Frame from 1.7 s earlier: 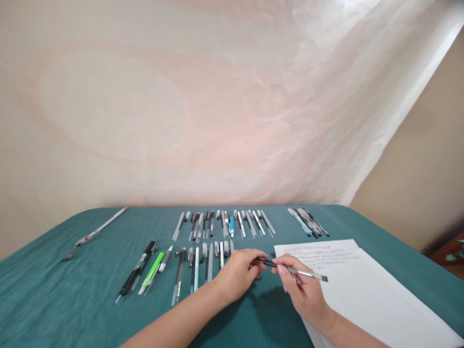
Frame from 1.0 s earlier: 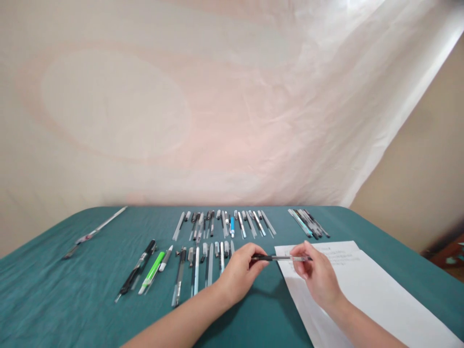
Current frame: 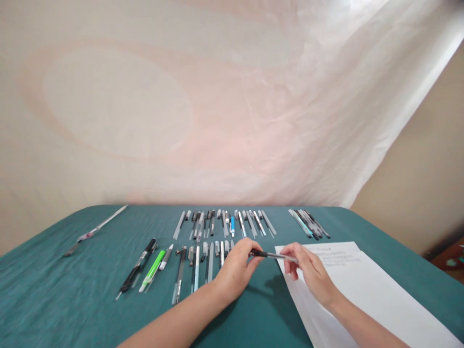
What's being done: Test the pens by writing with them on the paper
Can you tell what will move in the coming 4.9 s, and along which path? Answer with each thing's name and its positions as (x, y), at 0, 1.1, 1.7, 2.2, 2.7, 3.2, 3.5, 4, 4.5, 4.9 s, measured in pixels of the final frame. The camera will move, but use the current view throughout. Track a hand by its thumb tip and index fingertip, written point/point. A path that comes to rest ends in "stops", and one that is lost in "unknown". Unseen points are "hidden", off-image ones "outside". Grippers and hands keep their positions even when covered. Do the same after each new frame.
clear pen with black cap: (277, 256) (310, 219) (321, 223) stops
frosted translucent pen barrel: (269, 221) (269, 221) (269, 221) (269, 221) (269, 221) (269, 219) (274, 222) (256, 244) (233, 228) (226, 227)
thin black ink refill: (267, 225) (267, 225) (267, 225) (267, 225) (267, 225) (271, 225) (274, 225) (257, 251) (255, 264) (270, 244)
left hand: (260, 258)/(263, 256) (264, 272)/(264, 261) (265, 273)/(264, 266) (264, 273)/(263, 265) (264, 272)/(261, 267) (264, 274)/(260, 267) (264, 275)/(260, 268) (262, 248)/(262, 247) (234, 223)/(235, 228) (226, 223)/(228, 228)
right hand: (296, 248)/(283, 259) (324, 229)/(322, 231) (329, 228)/(330, 230) (331, 227)/(331, 230) (279, 225)/(279, 220) (272, 224)/(273, 221) (276, 227)/(277, 227) (258, 249)/(260, 255) (265, 271)/(264, 272) (279, 246)/(275, 253)

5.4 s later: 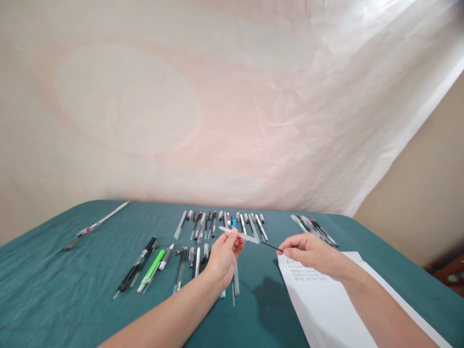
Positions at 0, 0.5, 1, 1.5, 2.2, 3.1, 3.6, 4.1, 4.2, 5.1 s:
frosted translucent pen barrel: (240, 235) (256, 247) (260, 250) stops
left hand: (237, 230)/(237, 235) (253, 244)/(255, 247) (255, 248)/(259, 249) (256, 249)/(259, 249) (252, 246)/(255, 244) (253, 247)/(255, 247) (253, 247)/(255, 247) (255, 249)/(256, 248) stops
right hand: (283, 253)/(278, 259) (287, 233)/(280, 242) (269, 224)/(264, 220) (267, 223)/(264, 222) (278, 232)/(275, 234) (288, 256)/(280, 254) (286, 255)/(282, 257) (286, 252)/(283, 262) (285, 256)/(284, 260) (285, 255)/(284, 265)

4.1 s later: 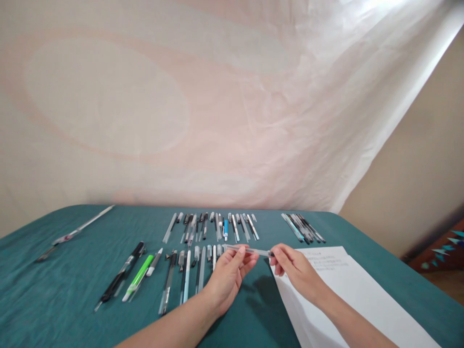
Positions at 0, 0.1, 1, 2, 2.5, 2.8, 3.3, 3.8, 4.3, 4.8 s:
frosted translucent pen barrel: (249, 250) (248, 251) (248, 249) (248, 251) (248, 250) (249, 248) (283, 260) (347, 260) (348, 266) (348, 266)
small dark pen end plug: (271, 254) (270, 254) (270, 254) (271, 257) (270, 256) (271, 252) (307, 273) (372, 261) stops
left hand: (245, 249)/(247, 248) (245, 249)/(246, 248) (246, 249)/(248, 249) (247, 248)/(249, 249) (245, 247)/(248, 249) (246, 245)/(248, 247) (271, 269)/(280, 276) (293, 330)/(299, 298) (293, 331)/(299, 301) (293, 331)/(299, 301)
right hand: (275, 250)/(272, 261) (274, 255)/(273, 259) (274, 254)/(273, 263) (275, 254)/(276, 272) (274, 256)/(274, 272) (274, 258)/(274, 277) (278, 261)/(264, 250) (324, 255)/(323, 258) (329, 265)/(331, 273) (330, 266)/(331, 274)

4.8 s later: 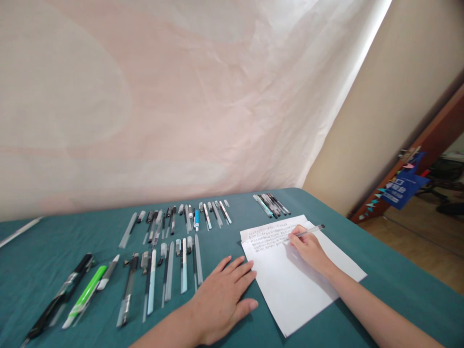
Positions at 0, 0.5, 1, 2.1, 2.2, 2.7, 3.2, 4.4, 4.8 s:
frosted translucent pen barrel: (304, 233) (303, 234) (303, 234) (305, 233) (305, 233) (305, 233) (307, 232) (232, 211) (252, 249)
small dark pen end plug: (322, 226) (320, 226) (320, 226) (323, 226) (323, 226) (322, 226) (326, 226) hidden (265, 281)
translucent pen cap: (226, 203) (226, 203) (226, 203) (226, 203) (226, 203) (226, 203) (226, 203) (229, 205) (234, 244)
left hand: (256, 304)/(263, 275) (256, 306)/(262, 275) (255, 306)/(261, 275) (241, 284)/(250, 282) (242, 283)/(249, 283) (246, 281)/(247, 285) (246, 281)/(247, 287) (239, 286)/(238, 287) (230, 260)/(232, 253)
right hand: (291, 236)/(292, 242) (292, 237)/(293, 243) (291, 236)/(294, 242) (292, 236)/(294, 243) (292, 236)/(294, 243) (292, 236)/(294, 242) (293, 234)/(295, 242) (229, 209)/(225, 205) (239, 250)/(231, 239)

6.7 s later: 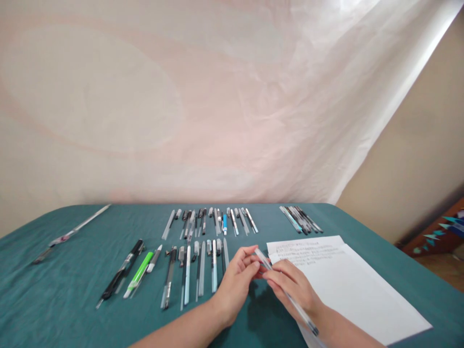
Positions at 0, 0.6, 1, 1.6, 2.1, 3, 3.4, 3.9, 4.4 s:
frosted translucent pen barrel: (286, 291) (290, 293) (276, 279) (268, 254) (302, 214) (309, 217) stops
small dark pen end plug: (315, 332) (318, 335) (299, 312) hidden hidden hidden hidden hidden hidden
translucent pen cap: (261, 256) (264, 258) (252, 249) (242, 243) (290, 202) (301, 208) stops
white and pale blue pen barrel: (252, 220) (252, 220) (252, 220) (252, 220) (252, 220) (252, 220) (252, 220) (262, 223) (253, 246)
thin black ink refill: hidden hidden hidden hidden hidden (248, 222) (248, 222) (259, 224) (248, 249)
left hand: (262, 261)/(260, 251) (260, 259)/(261, 255) (252, 250)/(247, 246) (243, 244)/(236, 240) (251, 252)/(242, 240) (252, 258)/(251, 251) (251, 260)/(253, 255) (250, 258)/(252, 254) (244, 245)/(242, 242)
right hand: (274, 282)/(264, 278) (273, 283)/(264, 283) (269, 293)/(259, 275) (283, 263)/(276, 264) (310, 225)/(308, 227) (309, 217)/(310, 217) (253, 219)/(256, 212) (262, 224)/(260, 223) (251, 250)/(249, 250)

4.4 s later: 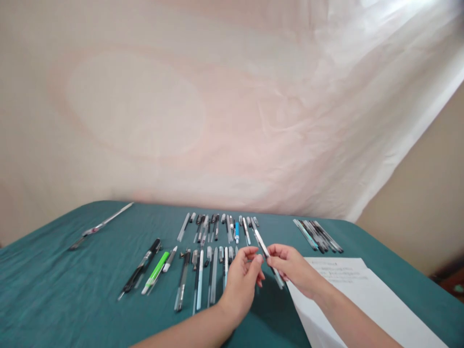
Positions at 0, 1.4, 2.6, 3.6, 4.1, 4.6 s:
white and pale blue pen barrel: (268, 257) (262, 277) (264, 274) (271, 295) (274, 301) (276, 300)
thin black ink refill: (267, 259) (233, 234) (251, 243) (258, 256) (265, 257) (267, 257)
small pen tip cone: hidden hidden hidden (258, 224) (267, 236) (265, 252)
left hand: (261, 255)/(257, 252) (226, 222)/(227, 224) (264, 258)/(264, 258) (269, 269)/(275, 278) (272, 273)/(281, 282) (275, 273)/(282, 284)
right hand: (267, 260)/(264, 261) (260, 281)/(259, 283) (260, 277)/(258, 280) (258, 223)/(260, 227) (270, 238)/(266, 238) (268, 251)/(263, 252)

